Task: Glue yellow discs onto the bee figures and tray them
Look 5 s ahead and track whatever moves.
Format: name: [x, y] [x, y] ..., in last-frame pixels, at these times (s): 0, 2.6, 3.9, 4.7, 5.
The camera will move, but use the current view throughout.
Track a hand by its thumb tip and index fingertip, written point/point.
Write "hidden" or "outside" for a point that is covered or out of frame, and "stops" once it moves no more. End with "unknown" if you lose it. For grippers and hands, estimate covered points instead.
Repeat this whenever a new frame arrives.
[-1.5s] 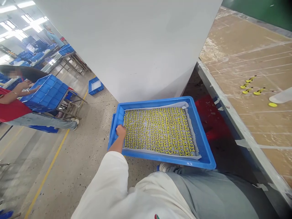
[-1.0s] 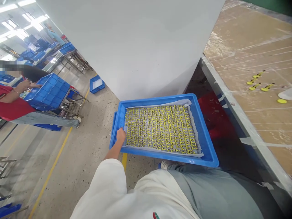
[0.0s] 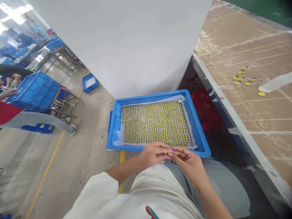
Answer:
left hand: [170, 158]/[172, 152] [124, 127]/[121, 126] [138, 112]/[138, 111] unknown

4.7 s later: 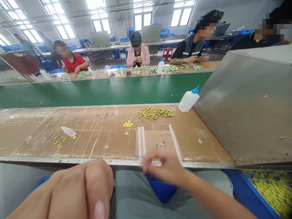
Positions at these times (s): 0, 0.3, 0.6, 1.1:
right hand: [144, 165]/[143, 167] [155, 123]/[155, 120] [152, 123]/[151, 122] [155, 125]/[153, 125]

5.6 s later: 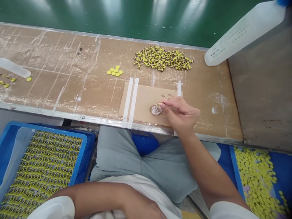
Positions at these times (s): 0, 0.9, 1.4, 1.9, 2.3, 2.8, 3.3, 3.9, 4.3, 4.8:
yellow disc: hidden hidden [134, 136] [131, 125] [133, 124] [147, 123] [159, 126] [157, 125] stops
yellow and black bee figure: [158, 105] [160, 104] [159, 105] [157, 107] [166, 101] [176, 114] [171, 123] [167, 124] [165, 124] [162, 125]
right hand: [162, 105]/[164, 102] [164, 104]/[166, 101] [163, 105]/[161, 102] [160, 106]/[159, 103] [170, 102]/[172, 99] [181, 115]/[188, 111] [175, 126]/[182, 120] [169, 127]/[177, 121] [168, 127]/[176, 123] [167, 127]/[174, 124]

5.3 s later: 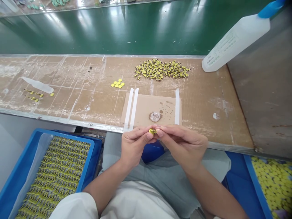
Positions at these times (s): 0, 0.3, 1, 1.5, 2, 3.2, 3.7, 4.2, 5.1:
yellow disc: [151, 131] [151, 133] [152, 138] [155, 141] [156, 150] [157, 163] [153, 159] [148, 163] [148, 162]
yellow and black bee figure: [154, 131] [154, 134] [154, 137] [157, 140] [157, 146] [156, 157] [153, 151] [150, 154] [150, 152]
left hand: [153, 134]/[152, 127] [153, 135]/[151, 128] [154, 138]/[152, 132] [156, 142]/[153, 136] [159, 154]/[153, 146] [159, 167]/[147, 143] [155, 169]/[128, 127] [154, 174]/[125, 125] [150, 175]/[131, 126]
right hand: [159, 132]/[162, 129] [158, 134]/[162, 131] [158, 136]/[161, 133] [160, 139]/[165, 137] [160, 146]/[162, 141] [155, 156]/[156, 150] [157, 150]/[155, 138] [156, 168]/[155, 166] [154, 170]/[154, 166]

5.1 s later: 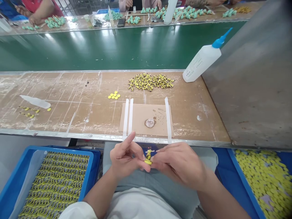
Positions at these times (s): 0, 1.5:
yellow disc: [148, 162] [147, 149]
left hand: [150, 173]/[132, 133] [148, 153]/[136, 140]
right hand: [153, 169]/[153, 165] [151, 148]/[152, 147]

